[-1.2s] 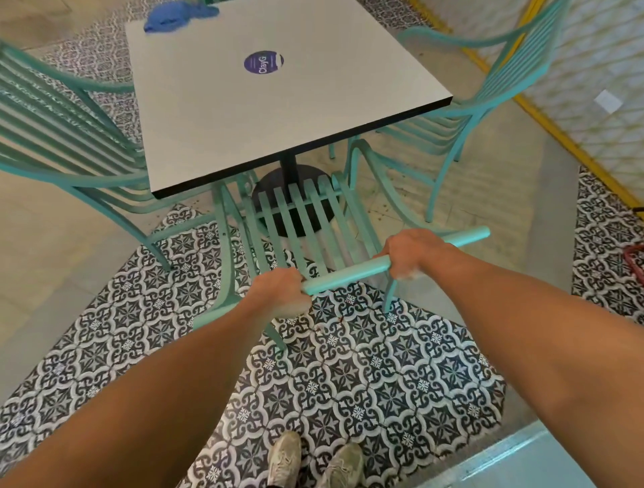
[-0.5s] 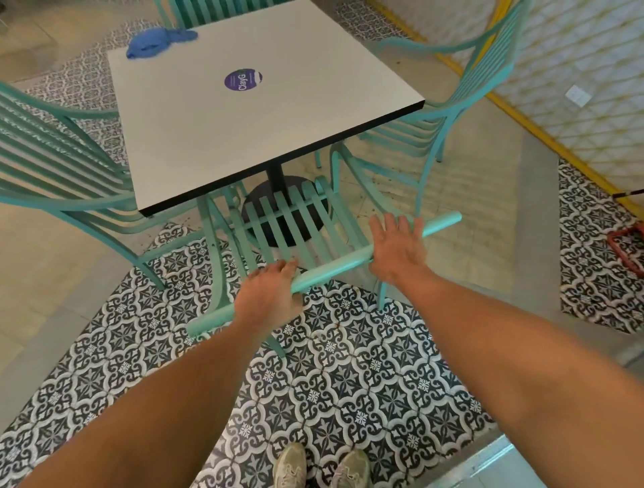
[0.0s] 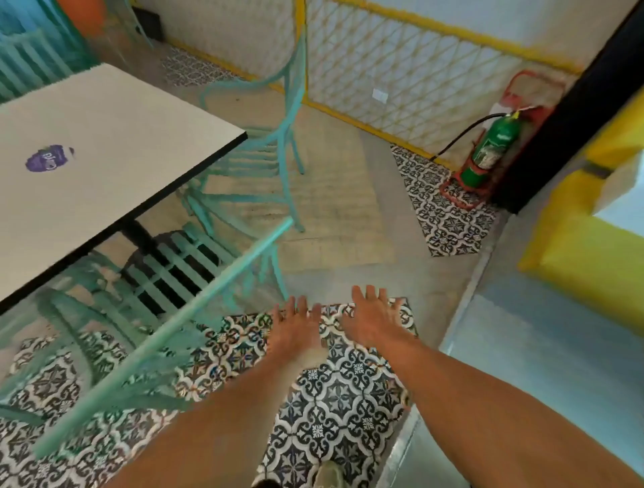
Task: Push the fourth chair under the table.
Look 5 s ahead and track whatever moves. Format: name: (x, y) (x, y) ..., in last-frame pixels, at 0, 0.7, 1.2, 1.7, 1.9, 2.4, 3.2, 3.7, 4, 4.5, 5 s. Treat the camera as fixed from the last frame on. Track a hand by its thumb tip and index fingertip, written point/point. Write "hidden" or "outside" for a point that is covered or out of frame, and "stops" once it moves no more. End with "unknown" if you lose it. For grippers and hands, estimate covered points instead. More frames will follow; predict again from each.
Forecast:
mint green slatted armchair: (260, 141) (260, 141) (260, 141) (260, 141) (260, 141) (256, 122) (248, 142) (277, 144) (289, 146) (280, 144) (263, 137)
left hand: (325, 340)/(317, 295) (373, 231)/(361, 216) (387, 171)/(372, 167) (402, 109)/(385, 111) (387, 104)/(371, 110) (319, 43)/(301, 31) (299, 79)/(296, 84) (334, 72)/(331, 78) (344, 70)/(336, 76) (329, 61)/(321, 66) (308, 47)/(300, 56)
right hand: (339, 315)/(355, 284) (394, 235)/(410, 232) (413, 173)/(423, 171) (419, 106)/(421, 106) (400, 100)/(400, 100) (312, 35)/(301, 32) (301, 53)/(292, 58) (319, 47)/(313, 54) (327, 44)/(321, 56) (305, 39)/(300, 54) (276, 35)/(272, 42)

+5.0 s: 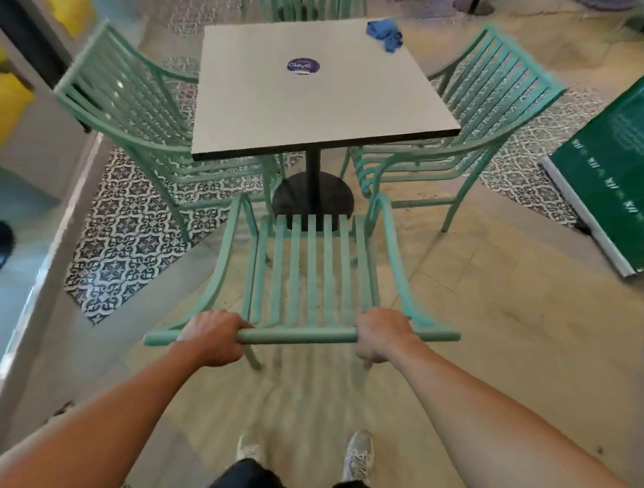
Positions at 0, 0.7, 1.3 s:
mint green slatted armchair: (310, 287) (316, 262) (317, 238)
left hand: (239, 337)/(259, 327) (277, 306)/(286, 303) (277, 273)/(286, 269)
right hand: (363, 342)/(359, 328) (386, 290)/(383, 285) (377, 257)/(376, 253)

